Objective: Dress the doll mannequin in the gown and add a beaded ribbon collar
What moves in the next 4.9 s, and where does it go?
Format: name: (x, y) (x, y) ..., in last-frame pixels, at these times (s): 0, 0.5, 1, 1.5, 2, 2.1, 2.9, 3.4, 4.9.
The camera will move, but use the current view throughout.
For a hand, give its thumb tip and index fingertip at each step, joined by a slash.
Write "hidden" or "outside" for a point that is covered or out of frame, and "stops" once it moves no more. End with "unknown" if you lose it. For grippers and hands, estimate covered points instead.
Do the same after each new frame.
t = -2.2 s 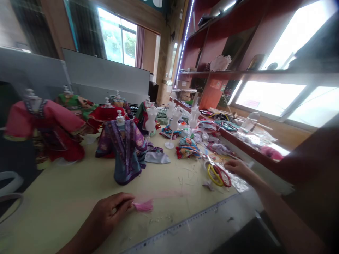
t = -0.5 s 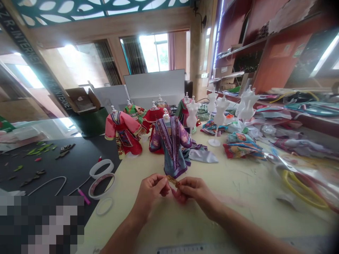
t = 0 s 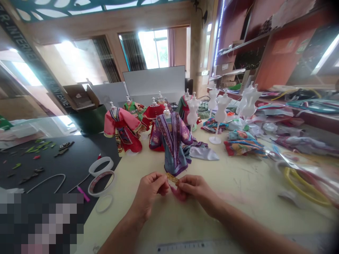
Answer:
pink tassel: (178, 194) (178, 195) (178, 195) (179, 196) (179, 199) (178, 200) (175, 202) (171, 195) (175, 190)
gold filigree ornament: (173, 179) (175, 179) (175, 180) (176, 180) (174, 183) (174, 185) (180, 176) (178, 179) (165, 179)
left hand: (168, 175)/(167, 183) (170, 175)/(170, 182) (170, 176)/(170, 183) (173, 179)/(173, 184) (177, 182)/(178, 186) (177, 183)/(179, 188) (172, 179)/(173, 180) (167, 173)/(167, 173) (165, 172)/(166, 175)

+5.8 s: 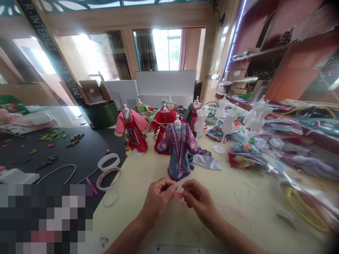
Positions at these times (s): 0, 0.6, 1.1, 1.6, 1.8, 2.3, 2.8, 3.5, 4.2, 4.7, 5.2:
pink tassel: (180, 196) (182, 200) (184, 200) (185, 201) (184, 201) (183, 203) (186, 203) (185, 203) (182, 201) (191, 217) (181, 202)
gold filigree ornament: (174, 188) (172, 192) (171, 196) (172, 197) hidden hidden hidden (170, 196) hidden hidden hidden
left hand: (177, 185)/(177, 192) (180, 186)/(181, 195) (181, 191)/(184, 191) (179, 191)/(181, 194) (179, 192)/(181, 196) (178, 191)/(178, 202) (181, 191)/(180, 197) (182, 189)/(182, 199) (178, 188)/(177, 198) (182, 191)/(182, 198) (181, 192)/(181, 196)
right hand: (183, 191)/(183, 189) (187, 192)/(182, 195) (187, 193)/(182, 195) (186, 195)/(183, 196) (186, 196)/(182, 199) (186, 197)/(183, 200) (187, 194)/(184, 197) (186, 195)/(183, 197) (185, 197)/(182, 196) (185, 194)/(184, 198) (182, 197)/(182, 194)

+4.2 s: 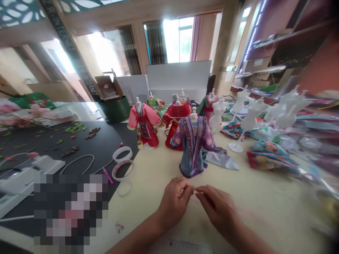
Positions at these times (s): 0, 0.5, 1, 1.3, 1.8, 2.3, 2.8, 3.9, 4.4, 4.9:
pink tassel: (196, 199) (206, 217) (195, 201) (196, 201) (197, 202) hidden hidden hidden hidden hidden
gold filigree ornament: hidden hidden hidden hidden hidden (193, 185) (197, 188) (197, 189) stops
left hand: (192, 185)/(191, 195) (196, 189)/(197, 196) (196, 190)/(195, 194) (193, 186)/(195, 196) (195, 187)/(194, 199) (196, 189)/(193, 173) (201, 190)/(204, 190) (200, 187)/(199, 188) (202, 188)/(200, 189) (201, 190)/(201, 193)
right hand: (200, 195)/(196, 193) (199, 192)/(198, 196) (197, 195)/(196, 192) (198, 196)/(195, 194) (201, 198)/(196, 197) (206, 189)/(205, 195) (202, 187)/(200, 192) (204, 189)/(206, 196) (203, 189)/(204, 194) (203, 189)/(203, 194)

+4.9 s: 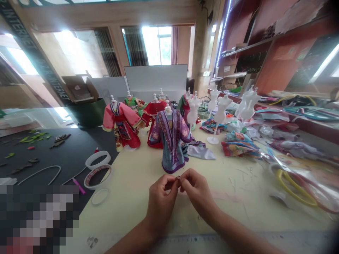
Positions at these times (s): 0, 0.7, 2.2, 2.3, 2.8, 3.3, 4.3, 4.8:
left hand: (180, 180)/(181, 184) (177, 183)/(180, 184) (176, 183)/(178, 183) (176, 183)/(177, 184) (175, 178)/(176, 171) (176, 180)/(179, 175) (176, 179)/(178, 185) (175, 180)/(174, 190)

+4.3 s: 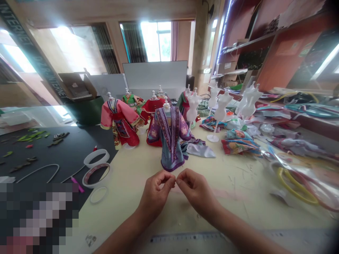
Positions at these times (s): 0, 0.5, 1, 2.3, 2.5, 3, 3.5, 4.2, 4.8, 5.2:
pink tassel: hidden hidden hidden (172, 186) (171, 187) (172, 190) (173, 190) (191, 175) (179, 162) (177, 163)
gold filigree ornament: hidden hidden hidden (169, 174) (169, 174) (170, 175) (170, 174) (177, 156) (175, 142) (174, 142)
left hand: (175, 177)/(177, 184) (174, 178)/(173, 189) (173, 177)/(171, 192) (169, 171)/(167, 163) (171, 172)/(169, 165) (171, 174)/(170, 171) (172, 173)/(171, 170) (179, 157)/(178, 162) (178, 145)/(177, 147) (177, 145)/(176, 147)
right hand: (178, 180)/(180, 187) (177, 182)/(178, 186) (177, 182)/(176, 187) (179, 178)/(178, 183) (175, 181)/(175, 187) (173, 182)/(173, 188) (172, 180)/(174, 188) (192, 162)/(193, 169) (180, 142)/(178, 145) (179, 143)/(177, 146)

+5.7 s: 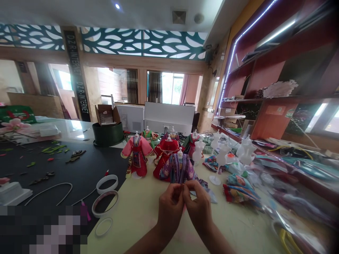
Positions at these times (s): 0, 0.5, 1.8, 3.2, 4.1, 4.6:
pink tassel: (184, 207) (185, 210) (186, 211) (189, 221) (188, 226) (190, 230)
left hand: (185, 190)/(184, 189) (183, 192)/(184, 190) (182, 192)/(183, 190) (186, 200)/(188, 201) (187, 209)/(189, 207) (185, 214)/(188, 216)
right hand: (186, 187)/(185, 189) (187, 188)/(185, 190) (187, 188)/(184, 191) (190, 199)/(190, 200) (188, 207)/(188, 212) (187, 212)/(189, 217)

